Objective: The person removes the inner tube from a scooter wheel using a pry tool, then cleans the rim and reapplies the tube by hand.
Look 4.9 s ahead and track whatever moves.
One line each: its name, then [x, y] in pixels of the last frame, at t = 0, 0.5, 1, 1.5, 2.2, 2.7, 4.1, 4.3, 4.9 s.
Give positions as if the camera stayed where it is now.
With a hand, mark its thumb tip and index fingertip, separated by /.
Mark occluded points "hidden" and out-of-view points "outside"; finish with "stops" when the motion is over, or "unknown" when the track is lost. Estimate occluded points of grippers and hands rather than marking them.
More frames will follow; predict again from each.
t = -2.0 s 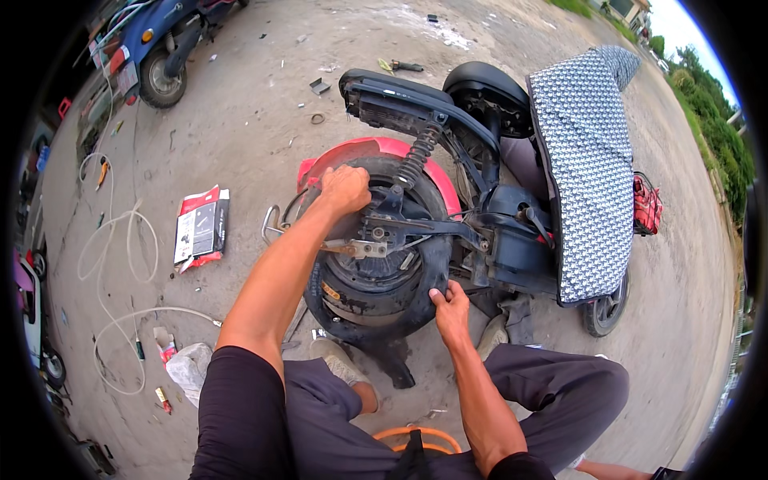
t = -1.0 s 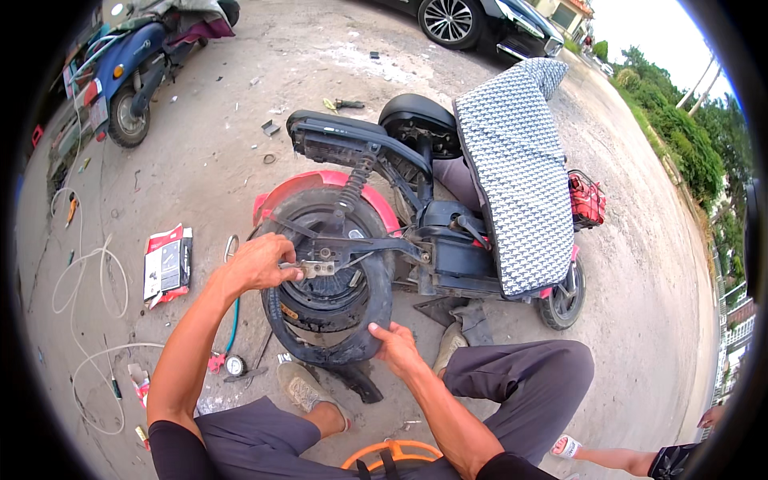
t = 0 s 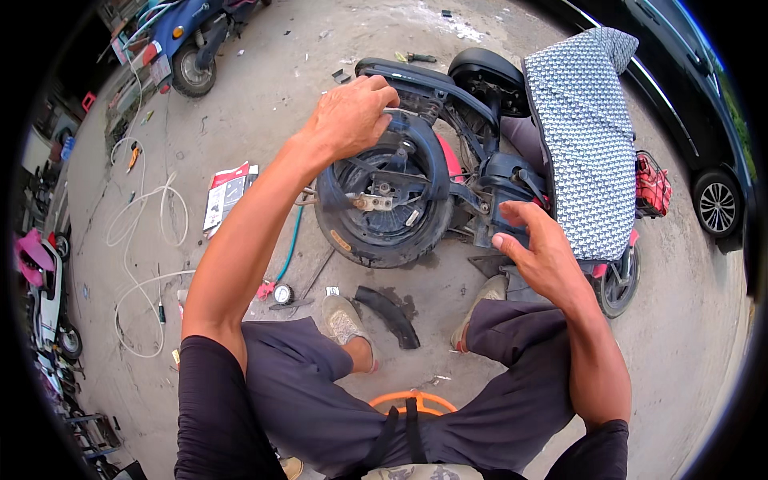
black inner tube with blue stripe: [414, 130] [375, 128] stops
scooter tire with yellow label: [372, 253] [372, 253] [372, 253] [379, 246] [367, 256] [364, 255] [352, 254] stops
left hand: [379, 113]/[387, 97] [335, 268]/[344, 249] [353, 260]/[363, 241] [351, 258]/[356, 246] [346, 273]/[331, 265] [344, 247]/[350, 248] [337, 252]/[346, 253] [337, 252]/[349, 254] [344, 262]/[330, 240]
right hand: [502, 239]/[507, 207] [470, 293]/[479, 257] [414, 256]/[431, 270] [407, 242]/[424, 256] [408, 252]/[418, 258] [412, 258]/[418, 260] [371, 275]/[366, 263] [383, 280]/[381, 268] [376, 276]/[379, 258]

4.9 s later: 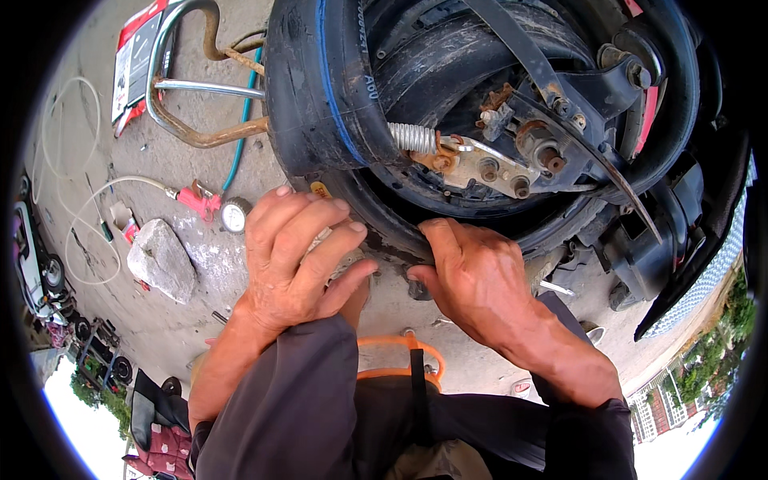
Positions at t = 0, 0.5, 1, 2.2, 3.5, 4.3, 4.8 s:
scooter tire with yellow label: [384, 234] [447, 247] [475, 239] [507, 242] [481, 234] [450, 237] [434, 227]
left hand: [364, 254]/[333, 216] [385, 251]/[398, 216] [435, 250]/[444, 236] [452, 252]/[440, 240] [444, 249]/[444, 237] [362, 166]/[352, 140] [329, 129]/[324, 113]
right hand: [422, 274]/[439, 243] [510, 256]/[505, 239] [496, 261]/[500, 236] [571, 204]/[572, 190] [514, 218]/[527, 198] [581, 198]/[550, 177] [499, 225]/[475, 206]

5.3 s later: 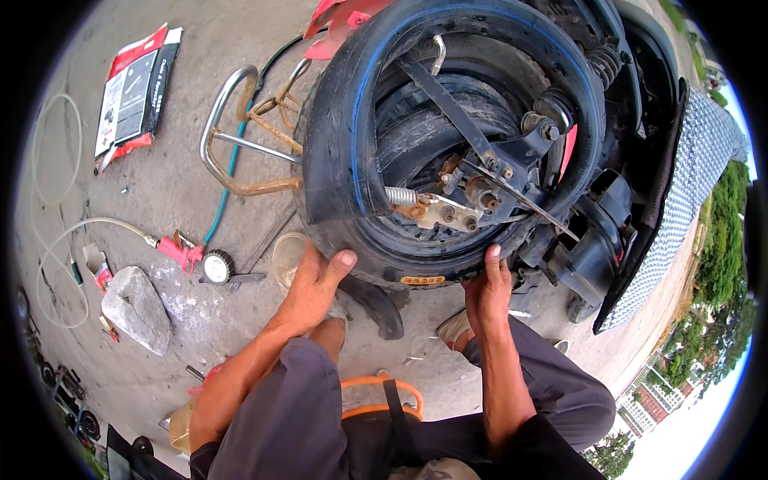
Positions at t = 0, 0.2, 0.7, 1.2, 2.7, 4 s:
scooter tire with yellow label: [408, 271] [411, 272] [415, 290] [404, 288] [385, 282] [372, 262]
left hand: [348, 249]/[337, 240] [342, 318]/[341, 291] [363, 284]/[370, 255] [358, 275]/[366, 259] [352, 270]/[362, 255] [347, 186]/[342, 165]
right hand: [497, 246]/[481, 235] [466, 260]/[459, 251] [461, 280]/[449, 276] [417, 307]/[435, 276] [403, 306]/[414, 275] [403, 296]/[421, 250]

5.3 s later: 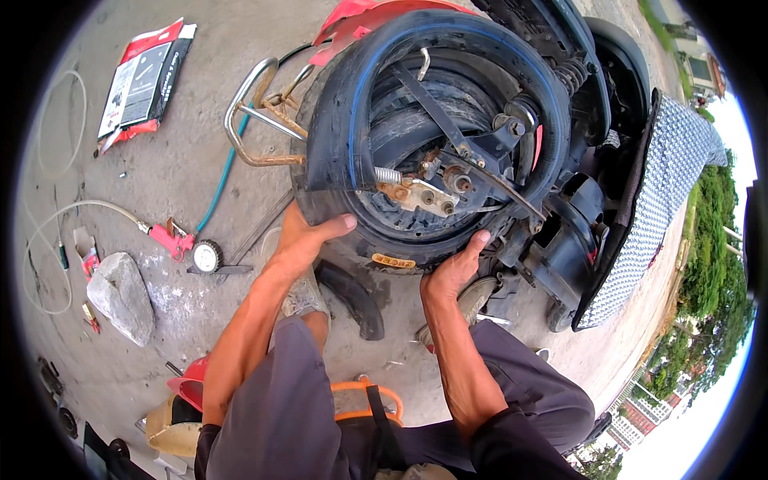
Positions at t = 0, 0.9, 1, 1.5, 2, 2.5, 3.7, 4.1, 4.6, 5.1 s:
scooter tire with yellow label: [390, 252] [387, 248] [386, 247] [387, 245] [387, 244] [388, 244] [396, 233] [394, 247] [394, 247] [410, 247]
metal tire pry bar: [262, 228] [262, 228] [262, 228] [262, 228] [262, 228] [262, 228] [280, 204] [235, 288] [422, 335] [426, 272]
left hand: [350, 221]/[342, 193] [344, 219]/[338, 189] [341, 219]/[335, 189] [345, 219]/[340, 191] [341, 220]/[337, 191] [340, 218]/[334, 190] [267, 222]/[256, 216] [250, 286]/[240, 278] [406, 334]/[410, 325] [373, 260]/[396, 239]
right hand: [488, 233]/[468, 218] [475, 232]/[463, 221] [473, 231]/[461, 221] [479, 232]/[463, 215] [479, 234]/[462, 215] [483, 234]/[465, 213] [490, 232]/[476, 215] [400, 300]/[409, 281] [490, 339]/[486, 338] [411, 292]/[422, 289]

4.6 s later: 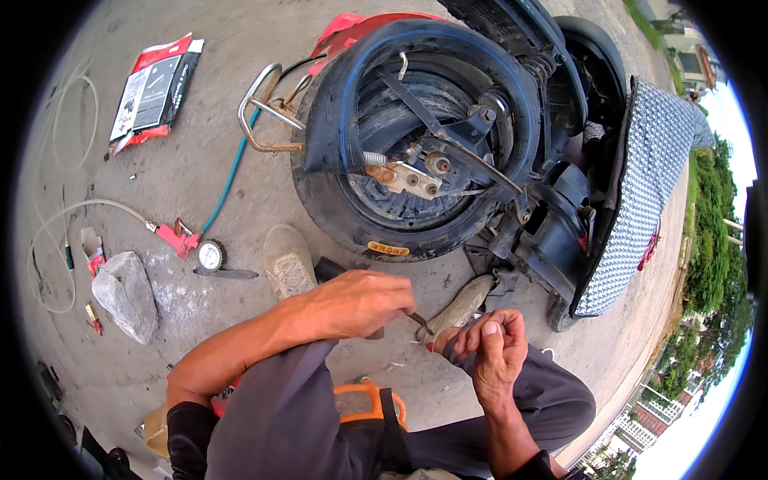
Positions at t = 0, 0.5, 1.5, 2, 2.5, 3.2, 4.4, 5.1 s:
scooter tire with yellow label: [390, 241] [404, 242] [403, 241] [410, 245] [412, 249] [412, 250] [425, 246] [402, 246]
metal tire pry bar: [416, 319] [419, 268] [417, 341] [469, 364] [466, 307] [468, 230] [455, 239] [453, 273]
short black rubber tube piece: [330, 269] [330, 269] [248, 106] [223, 76] stops
left hand: [401, 319]/[405, 309] [368, 251]/[389, 230] [219, 121]/[216, 119] [367, 270]/[385, 247] [373, 250]/[389, 227] [386, 262]/[387, 233] [387, 265]/[388, 248] [375, 246]/[372, 220]
right hand: [484, 320]/[480, 321] [407, 289]/[418, 285] [421, 360]/[417, 345] [478, 384]/[465, 378] [523, 347]/[511, 322] [537, 234]/[535, 225] [533, 251]/[525, 228] [493, 337]/[491, 293]

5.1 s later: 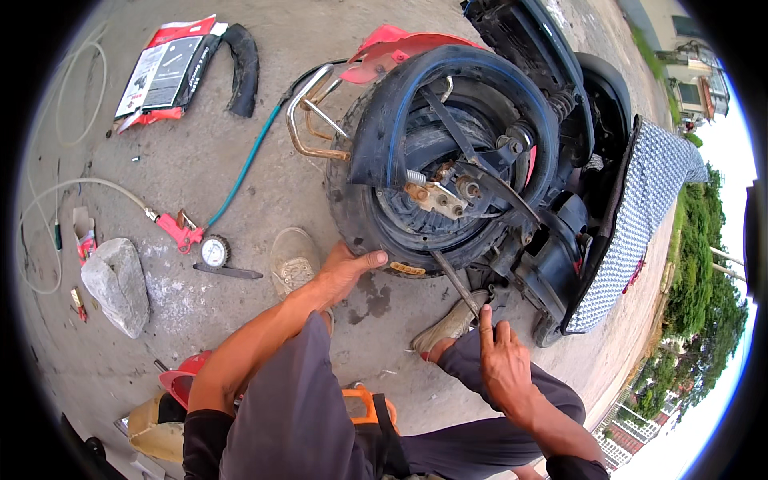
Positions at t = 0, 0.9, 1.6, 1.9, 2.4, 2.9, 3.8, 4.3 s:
black inner tube with blue stripe: [456, 60] [456, 60] [456, 60] [456, 60] [466, 57] [482, 186] [426, 249] [432, 247]
scooter tire with yellow label: [406, 258] [393, 260] [388, 250] [383, 242] [376, 240] stops
metal tire pry bar: [460, 288] [459, 273] [419, 281] [402, 270] [374, 256] [385, 262] [377, 249] hidden
left hand: [386, 258]/[380, 231] [369, 252]/[365, 229] [362, 244]/[364, 226] [353, 242]/[349, 227] [383, 81]/[371, 41] [457, 242]/[474, 227] [375, 264]/[366, 269] [394, 228]/[391, 235]
right hand: [490, 349]/[491, 308] [513, 317]/[494, 280] [421, 350]/[431, 310] [391, 336]/[405, 302] [367, 321]/[381, 286] [369, 324]/[387, 284] [365, 315]/[370, 282] [371, 320]/[379, 279]

